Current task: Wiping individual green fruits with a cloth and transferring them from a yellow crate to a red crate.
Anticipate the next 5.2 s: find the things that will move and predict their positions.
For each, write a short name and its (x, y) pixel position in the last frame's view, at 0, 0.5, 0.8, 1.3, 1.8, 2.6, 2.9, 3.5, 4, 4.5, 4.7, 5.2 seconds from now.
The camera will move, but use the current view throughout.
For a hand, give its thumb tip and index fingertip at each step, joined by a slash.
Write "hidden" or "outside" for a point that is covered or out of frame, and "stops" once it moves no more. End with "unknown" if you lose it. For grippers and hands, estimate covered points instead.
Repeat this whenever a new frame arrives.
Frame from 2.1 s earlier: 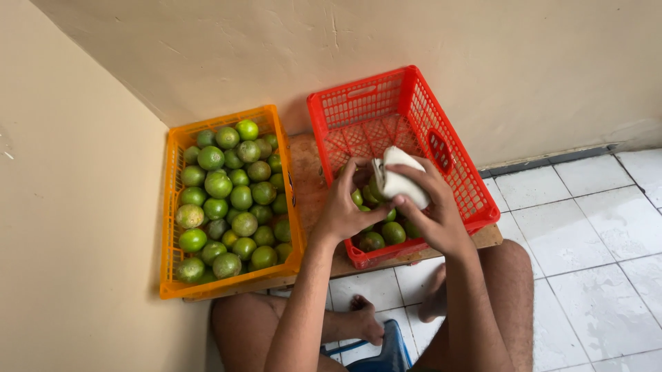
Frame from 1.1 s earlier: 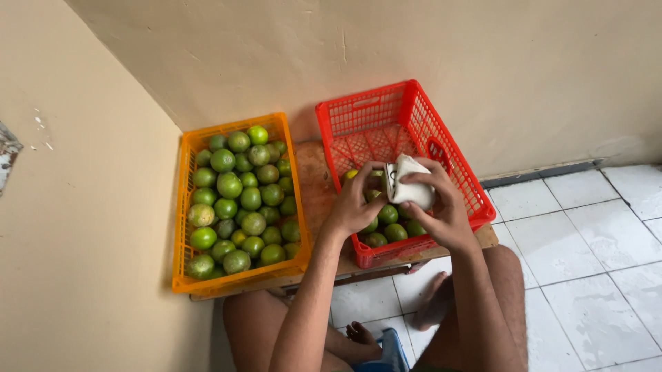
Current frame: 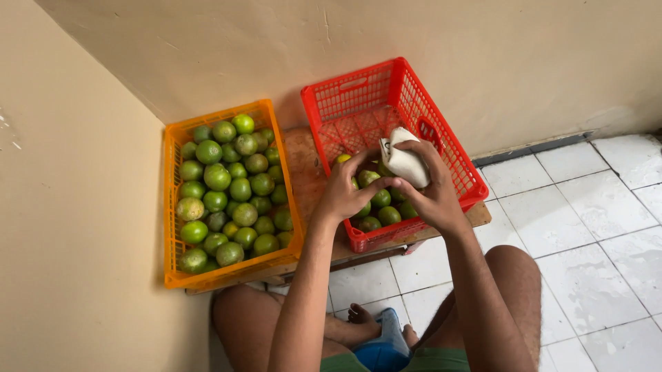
white folded cloth: (405, 158) (405, 147) (397, 149) (402, 154) (401, 160) (403, 162) (404, 164) (401, 162) (398, 164) (398, 170) (406, 159) (408, 157)
yellowish-green citrus fruit: (386, 166) (380, 157) (374, 161) (375, 164) (376, 162) (381, 169) (380, 167) (377, 166) (377, 169) (375, 169) (381, 165) (382, 167)
left hand: (394, 182)/(390, 152) (385, 175)/(375, 148) (381, 178)/(367, 148) (384, 182)/(371, 153) (390, 183)/(378, 146) (393, 187)/(384, 156) stops
right hand: (386, 180)/(396, 148) (401, 161)/(398, 139) (392, 169)/(390, 146) (397, 165)/(397, 145) (390, 182)/(398, 159) (393, 171)/(385, 144) (391, 181)/(384, 155) (389, 181)/(383, 154) (384, 185)/(376, 159) (381, 191)/(374, 167) (395, 171)/(390, 145) (398, 166)/(391, 145)

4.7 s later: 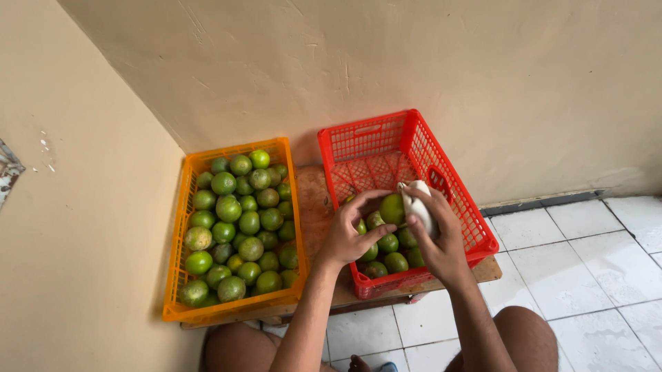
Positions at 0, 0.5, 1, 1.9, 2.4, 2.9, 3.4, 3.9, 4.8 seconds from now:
left hand: (401, 230)/(393, 196) (399, 234)/(392, 198) (404, 236)/(398, 201) (401, 228)/(394, 195) (391, 230)/(396, 195) (398, 226)/(393, 197) (397, 220)/(396, 191) (406, 216)/(403, 181) (405, 225)/(389, 192)
right hand: (406, 216)/(402, 190) (410, 212)/(403, 190) (400, 228)/(396, 205) (402, 221)/(402, 193) (393, 228)/(390, 201) (403, 218)/(402, 189) (409, 210)/(404, 186) (416, 212)/(415, 182) (417, 215)/(416, 179)

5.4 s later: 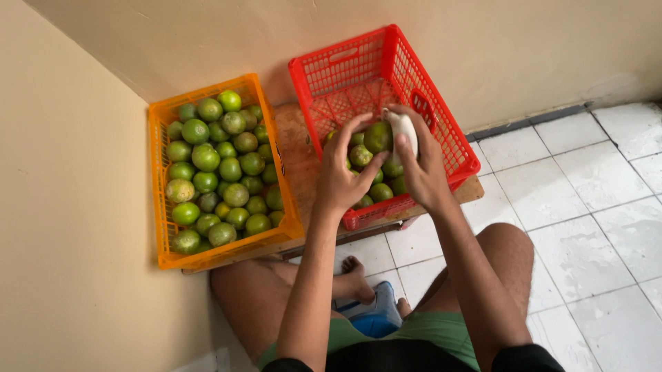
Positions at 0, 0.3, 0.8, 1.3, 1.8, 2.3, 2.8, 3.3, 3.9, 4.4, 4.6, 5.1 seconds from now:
white folded cloth: (402, 133) (407, 141) (415, 158) (399, 155) (360, 154) (354, 146) (354, 145) (329, 170) (191, 200) (202, 201) (204, 201) (238, 171)
yellowish-green citrus fruit: (379, 136) (381, 144) (386, 157) (387, 163) (385, 161) (374, 155) (369, 160) (377, 114) (383, 123) stops
green citrus fruit: (251, 163) (251, 163) (251, 163) (251, 163) (251, 163) (251, 163) (251, 163) (251, 163) (251, 163) (250, 157) (231, 148) (353, 114)
left hand: (389, 155)/(372, 114) (391, 168)/(379, 136) (397, 173)/(379, 142) (395, 183)/(372, 151) (385, 179)/(360, 152) (353, 172)/(345, 144) (340, 168)/(350, 146) (308, 179)/(306, 164) (164, 200)/(172, 184) (209, 185)/(194, 190) (211, 186)/(196, 189) (252, 153)/(232, 151)
right hand: (399, 137)/(389, 109) (397, 167)/(391, 124) (397, 180)/(400, 135) (415, 163)/(400, 137) (405, 166)/(408, 139) (376, 168)/(374, 133) (358, 182)/(368, 141) (384, 120)/(375, 103) (354, 109)/(351, 95) (261, 164)/(244, 149) (240, 160)/(223, 136) (353, 135)/(344, 95)

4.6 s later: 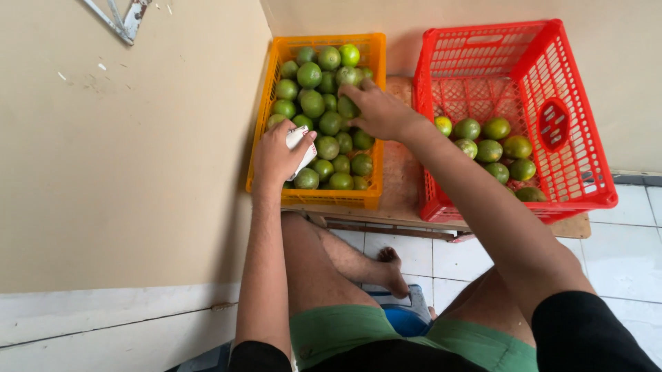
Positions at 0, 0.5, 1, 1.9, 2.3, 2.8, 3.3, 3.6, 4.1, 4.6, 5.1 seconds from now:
white folded cloth: (301, 149) (356, 132) (474, 146) (473, 149) (474, 149) (474, 149) (481, 149) (482, 118) (523, 123) (511, 117) (522, 117)
green citrus fruit: (349, 106) (498, 113) (492, 111) (489, 115) (489, 116) (490, 115) (510, 126) (519, 127) (530, 131) (513, 132) (517, 139)
left hand: (315, 137)/(296, 135) (378, 119)/(356, 110) (502, 131)/(489, 109) (498, 130)/(488, 117) (501, 132)/(489, 118) (501, 133)/(490, 115) (513, 144)/(503, 113) (500, 108)/(473, 102) (529, 150)/(540, 107) (513, 130)/(525, 98) (525, 131)/(538, 101)
right hand: (350, 122)/(343, 92) (486, 135)/(497, 90) (522, 122)/(528, 106) (531, 122)/(529, 121) (529, 146)/(528, 145) (553, 114)/(560, 95) (514, 129)/(515, 120) (500, 137)/(534, 106) (504, 142)/(540, 111) (500, 144)/(529, 114) (502, 153)/(537, 122)

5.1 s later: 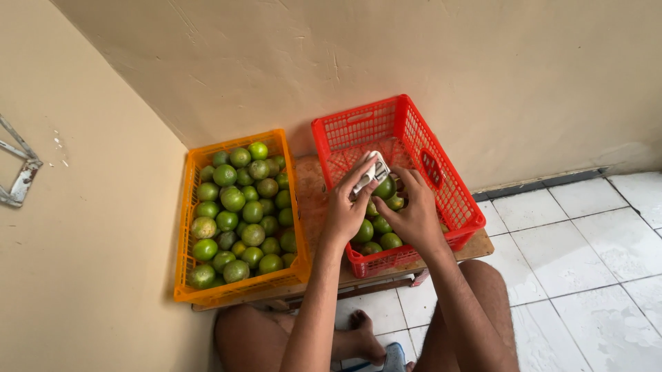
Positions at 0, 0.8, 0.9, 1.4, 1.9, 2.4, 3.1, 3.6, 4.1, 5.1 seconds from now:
white folded cloth: (371, 173) (375, 175) (379, 178) (385, 183) (387, 186) (389, 186) (380, 178) stops
left hand: (377, 182)/(377, 158) (381, 191)/(375, 161) (384, 193)/(380, 162) (377, 196)/(386, 173) (373, 199)/(391, 179) (383, 200)/(396, 176) (383, 197)/(380, 169) (387, 198)/(381, 171) (388, 198)/(381, 170) (382, 196)/(381, 170)
right hand: (375, 201)/(390, 171) (380, 197)/(398, 160) (383, 197)/(398, 167) (380, 201)/(393, 169) (379, 202)/(396, 168) (382, 205)/(392, 175) (384, 199)/(405, 168) (379, 197)/(396, 170) (382, 201)/(393, 170) (380, 202)/(390, 172)

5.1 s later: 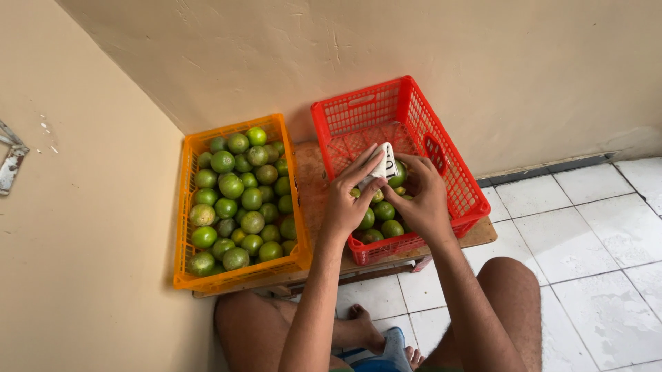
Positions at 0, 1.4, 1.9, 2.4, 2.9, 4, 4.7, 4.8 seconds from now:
white folded cloth: (383, 163) (393, 169) (379, 162) (388, 169) (383, 168) (377, 169) (370, 166) (368, 165)
left hand: (385, 181)/(384, 155) (389, 185)/(395, 164) (378, 175)/(380, 155) (390, 186)/(395, 165) (384, 181)/(385, 158) (375, 179)/(377, 162) (372, 174)/(372, 157) (370, 174)/(371, 157)

